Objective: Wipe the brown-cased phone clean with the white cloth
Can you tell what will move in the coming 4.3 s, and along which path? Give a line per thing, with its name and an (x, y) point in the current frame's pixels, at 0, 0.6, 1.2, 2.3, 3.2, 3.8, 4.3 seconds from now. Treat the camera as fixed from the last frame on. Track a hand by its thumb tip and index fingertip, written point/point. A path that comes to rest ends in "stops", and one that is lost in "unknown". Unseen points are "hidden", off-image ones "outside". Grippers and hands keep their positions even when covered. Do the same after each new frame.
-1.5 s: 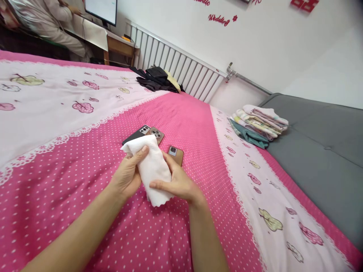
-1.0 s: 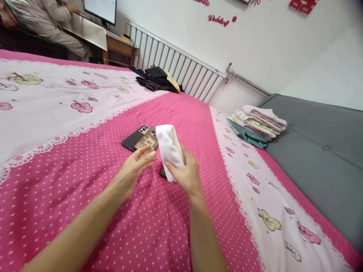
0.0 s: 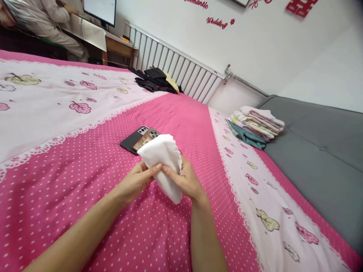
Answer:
white cloth: (163, 161) (153, 153) (176, 159) hidden (178, 167) (173, 187) (164, 165)
brown-cased phone with iridescent back: (173, 158) (173, 158) (173, 158) (164, 173) (165, 175) (165, 169) (162, 180)
left hand: (165, 163)/(167, 159) (162, 162)/(163, 165) (168, 169)/(167, 158) (168, 181)/(160, 163) (162, 193)/(160, 164) (163, 190)/(159, 164) (161, 192)/(155, 159)
right hand: (163, 167)/(163, 153) (158, 168)/(159, 153) (170, 164)/(176, 152) unknown

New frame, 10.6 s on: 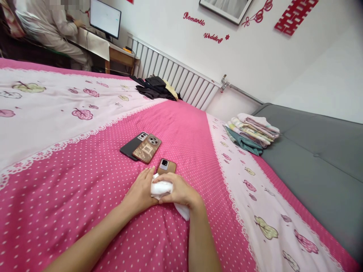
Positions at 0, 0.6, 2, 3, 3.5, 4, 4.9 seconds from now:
white cloth: (164, 189) (164, 189) (164, 189) (173, 182) (173, 173) (176, 171) (166, 193)
brown-cased phone with iridescent back: (166, 168) (166, 168) (166, 168) (162, 179) (162, 180) (163, 180) (164, 173)
right hand: (159, 204)/(153, 184) (159, 204)/(152, 183) (158, 204)/(153, 183) (170, 190)/(168, 177) (170, 174)/(169, 165) (174, 166)/(174, 159) (164, 200)/(156, 190)

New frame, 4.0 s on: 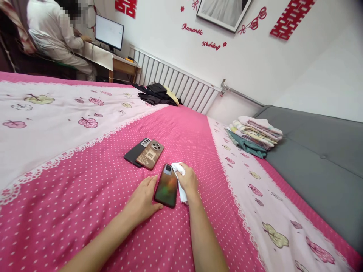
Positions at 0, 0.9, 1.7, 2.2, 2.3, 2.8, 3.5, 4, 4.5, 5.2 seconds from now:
white cloth: (180, 176) (171, 199) (167, 181) (179, 180) (180, 182) (172, 199) (165, 183) (173, 180) (178, 191) (163, 189)
brown-cased phone with iridescent back: (167, 186) (168, 179) (163, 191) (167, 186) (167, 186) (167, 180) (162, 191) (165, 187) (166, 185) (169, 173)
left hand: (160, 203)/(159, 178) (160, 200)/(157, 177) (157, 202)/(156, 175) stops
right hand: (178, 171)/(178, 164) (169, 207)/(161, 196) (165, 179)/(163, 171) (179, 177)/(178, 171) (180, 180)/(178, 173) (170, 204)/(166, 196) (163, 183)/(159, 174) (174, 175)/(173, 168) (178, 192)/(176, 183) (160, 190)/(158, 182)

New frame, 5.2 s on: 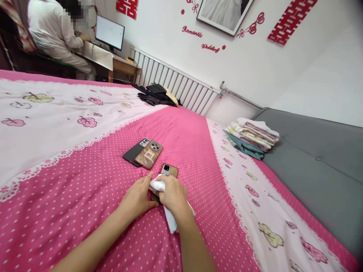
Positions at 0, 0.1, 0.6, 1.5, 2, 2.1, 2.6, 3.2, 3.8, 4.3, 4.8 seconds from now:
white cloth: (161, 188) (162, 183) (173, 183) (163, 192) (169, 181) (170, 180) (176, 189) (161, 191) (171, 181) (177, 191) (161, 196)
brown-cased phone with iridescent back: (167, 173) (160, 191) (163, 187) (167, 175) (161, 189) (162, 187) (164, 186) (167, 174) (161, 188) (164, 186) (167, 175)
right hand: (158, 190)/(156, 181) (159, 184)/(158, 175) (173, 178)/(172, 171) (159, 194)/(155, 186) (167, 177)/(167, 168) (169, 176)/(169, 168) (174, 189)/(173, 181) (157, 193)/(154, 184) (170, 177)/(169, 169) (176, 193)/(173, 186) (161, 198)/(156, 192)

